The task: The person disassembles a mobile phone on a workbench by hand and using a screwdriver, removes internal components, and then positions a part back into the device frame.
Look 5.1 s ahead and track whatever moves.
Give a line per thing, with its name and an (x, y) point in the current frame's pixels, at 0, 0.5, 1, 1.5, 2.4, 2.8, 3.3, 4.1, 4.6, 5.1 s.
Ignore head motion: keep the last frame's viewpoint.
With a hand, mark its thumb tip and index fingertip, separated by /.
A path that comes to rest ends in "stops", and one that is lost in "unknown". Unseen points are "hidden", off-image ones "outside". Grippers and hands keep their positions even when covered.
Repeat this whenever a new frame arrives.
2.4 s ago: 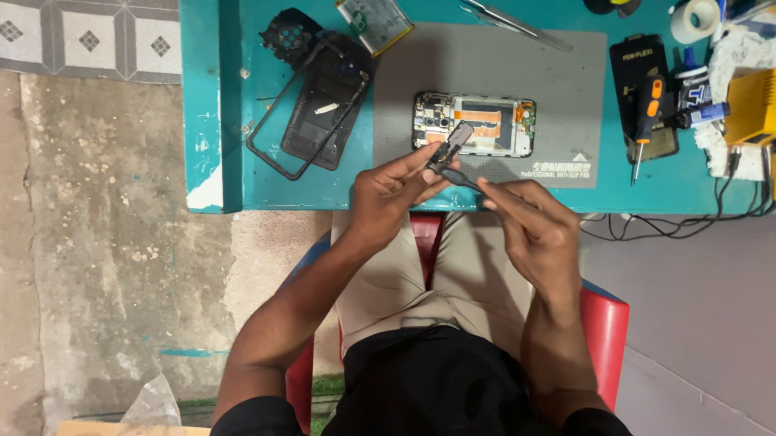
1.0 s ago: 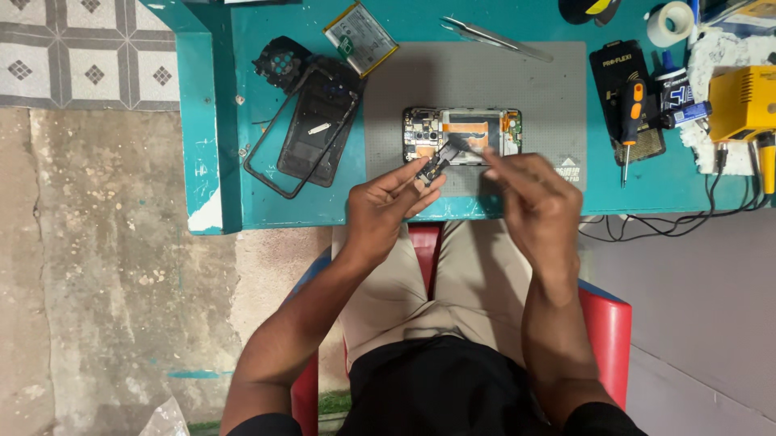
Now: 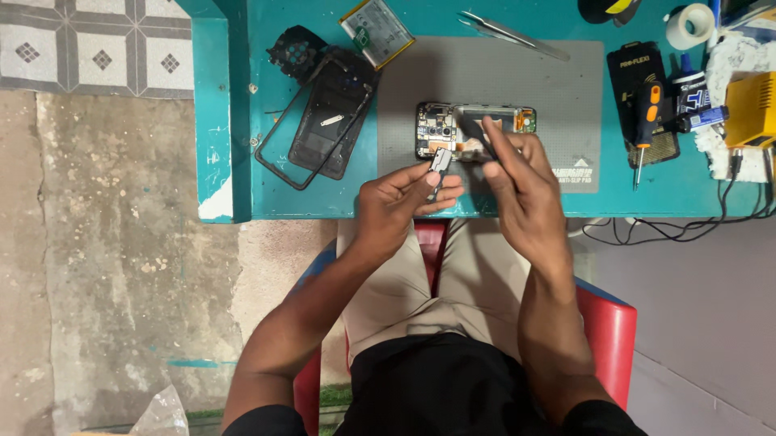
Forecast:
black and green toothbrush: (492, 150) (499, 171) (496, 172) (484, 191) (492, 184) (487, 175) (494, 170) (506, 177) (501, 188) (499, 183)
left hand: (431, 178)/(443, 162) (428, 174)/(440, 160) (426, 175)/(442, 163) (424, 174)/(441, 168) (424, 173)/(442, 165) (431, 177)/(445, 160) (434, 183)/(445, 160) (444, 194)/(445, 165) (444, 196)/(445, 168) (440, 190)/(449, 173)
right hand: (481, 168)/(484, 128) (490, 189)/(486, 162) (495, 183)/(486, 156) (490, 195)/(479, 169) (489, 190)/(481, 164) (490, 192)/(478, 164) (491, 187)/(478, 160) (515, 188)/(493, 164) (512, 192)/(493, 166) (509, 188)/(500, 163)

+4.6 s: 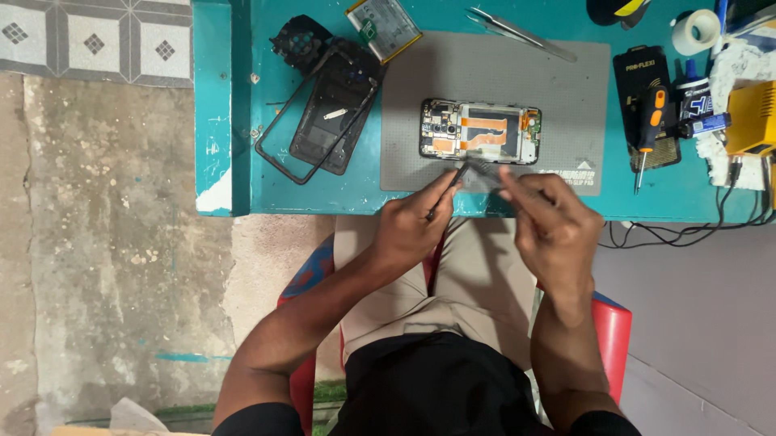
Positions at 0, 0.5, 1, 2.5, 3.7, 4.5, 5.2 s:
black and green toothbrush: (508, 189) (506, 184) (519, 182) (481, 192) (586, 220) (600, 243) (584, 213)
small black phone speaker module: (451, 185) (453, 183) (442, 172) (429, 170) (433, 190) (422, 208) (446, 190)
left hand: (449, 196)/(451, 168) (445, 190)/(455, 173) (429, 181)/(440, 164) (424, 173)/(435, 166) (430, 199)/(435, 183) (422, 221)/(421, 198) (447, 199)/(447, 177)
right hand: (518, 193)/(501, 167) (515, 190)/(508, 164) (521, 187)/(516, 159) (486, 200)/(480, 175) (580, 223)/(591, 203) (586, 238)/(604, 221) (583, 204)/(574, 201)

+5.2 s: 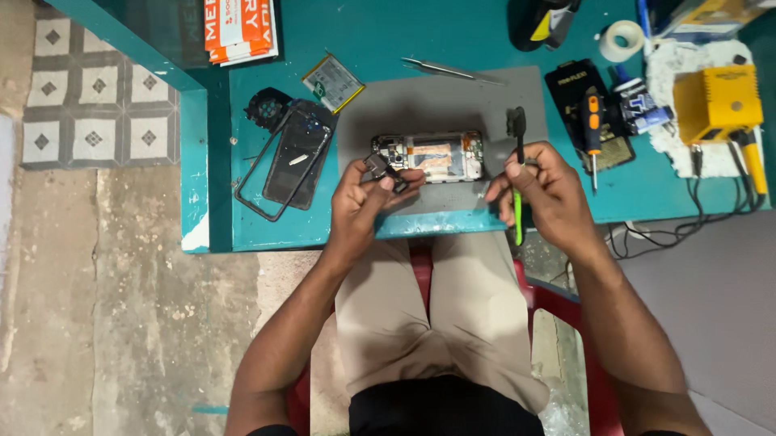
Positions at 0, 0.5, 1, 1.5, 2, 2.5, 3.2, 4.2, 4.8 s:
black and green toothbrush: (519, 177) (505, 176) (482, 169) (470, 183) (468, 174) (470, 166) (470, 167) (457, 187) (464, 178)
small black phone speaker module: (387, 172) (394, 165) (412, 159) (411, 153) (417, 152) (416, 149) (418, 150) (427, 157) (419, 157)
left hand: (386, 179)/(389, 161) (393, 174)/(391, 159) (395, 159)/(401, 144) (399, 158)/(396, 150) (399, 163)/(398, 156) (397, 161)/(396, 155) (397, 163)/(396, 156) (410, 180)/(406, 169) (404, 178)/(403, 171)
right hand: (514, 168)/(510, 168) (497, 165)/(495, 171) (467, 175)/(459, 150) (459, 184)/(452, 145) (455, 181)/(451, 145) (460, 175)/(458, 141) (459, 176)/(459, 142) (456, 184)/(453, 153) (456, 181)/(454, 148)

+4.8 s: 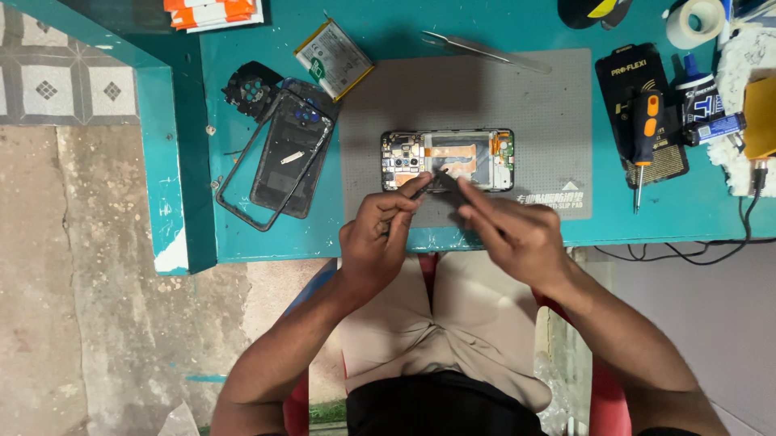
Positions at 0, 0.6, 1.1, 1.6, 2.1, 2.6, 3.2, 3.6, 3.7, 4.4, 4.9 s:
black and green toothbrush: (478, 211) (491, 198) (464, 228) (468, 222) (481, 202) (472, 213) (516, 208) (510, 215) (491, 225) (454, 236) (449, 238)
small black phone speaker module: (427, 185) (424, 178) (418, 178) (424, 177) (420, 174) (423, 176) (448, 210) (443, 199) (438, 199) (428, 192) (421, 191)
left hand: (409, 207)/(408, 201) (404, 200)/(398, 190) (393, 187)/(396, 172) (398, 191)/(404, 176) (398, 192)/(401, 178) (400, 192)/(403, 178) (429, 220)/(435, 199) (420, 207)/(430, 197) (417, 204)/(428, 195) (414, 198)/(417, 190) (410, 198)/(414, 187)
right hand: (468, 211)/(469, 175) (476, 199)/(478, 166) (453, 233)/(451, 202) (462, 221)/(461, 193) (470, 207)/(471, 180) (471, 209)/(473, 182) (480, 207)/(478, 195) (475, 214)/(472, 207) (460, 221)/(457, 216) (454, 232)/(447, 189) (458, 246)/(446, 202)

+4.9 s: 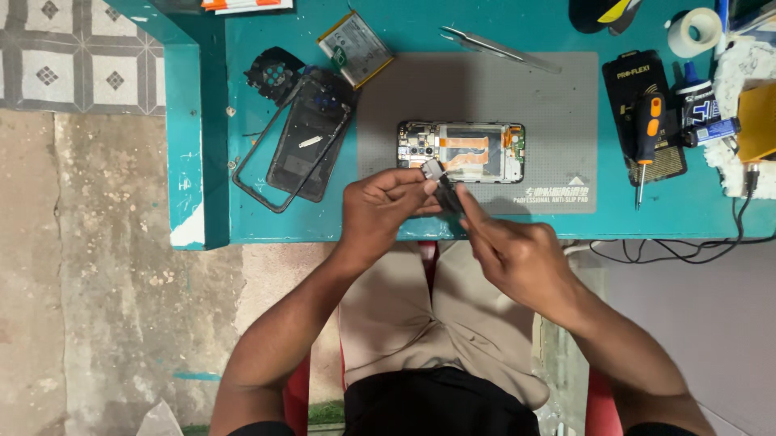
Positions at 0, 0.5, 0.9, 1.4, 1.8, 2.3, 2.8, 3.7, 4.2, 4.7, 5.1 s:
black and green toothbrush: (467, 223) (475, 224) (536, 186) (531, 132) (532, 123) (545, 123) (516, 177) (500, 181) (519, 206) stops
left hand: (429, 187)/(431, 178) (427, 186)/(429, 179) (429, 186)/(431, 177) (431, 187)/(437, 173) (433, 189)/(439, 171) (430, 186)/(434, 170) (417, 178)/(418, 169) (439, 200)/(445, 187) (437, 197)/(440, 186) stops
right hand: (474, 232)/(466, 188) (476, 224)/(473, 185) (487, 207)/(479, 183) (480, 171)/(472, 169) (479, 167)/(473, 181) (492, 164)/(479, 171) (465, 191)/(475, 155) (447, 172)/(459, 144) (485, 193)/(484, 165) (476, 193)/(482, 179) (473, 196)/(478, 182)

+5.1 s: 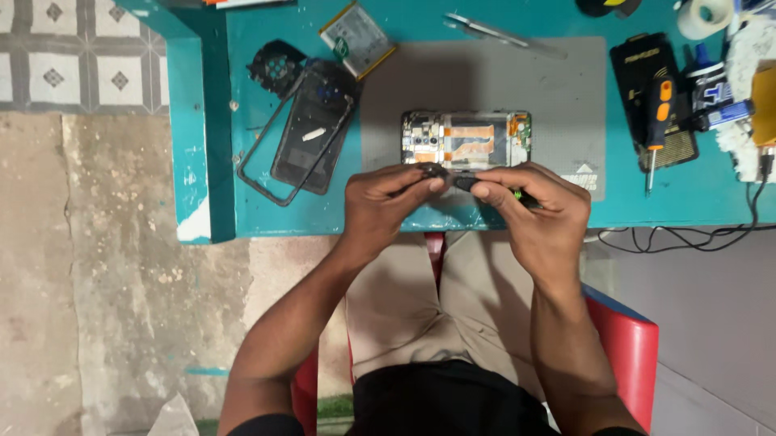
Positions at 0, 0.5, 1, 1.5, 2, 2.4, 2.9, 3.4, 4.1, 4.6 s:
black and green toothbrush: (519, 195) (507, 189) (545, 183) (619, 111) stops
small black phone speaker module: (430, 172) (425, 167) (423, 165) (437, 178) (454, 213) (471, 184) (493, 197) (536, 143) (515, 144) (516, 145)
left hand: (436, 185)/(440, 177) (435, 184)/(439, 179) (429, 175)/(435, 168) (436, 187)/(441, 182) (445, 207)/(456, 204) (451, 209)/(455, 174) (451, 212)/(461, 176) (448, 189)/(449, 145) (437, 185)/(417, 120) (430, 179)/(420, 119)
right hand: (474, 185)/(478, 171) (467, 181)/(473, 168) (509, 158)/(514, 141) (511, 170)/(521, 148) (463, 237)/(461, 202) (477, 216)/(483, 175) (515, 220)/(486, 201) (535, 168)/(552, 125) (506, 178)/(522, 129) (517, 181)/(511, 111)

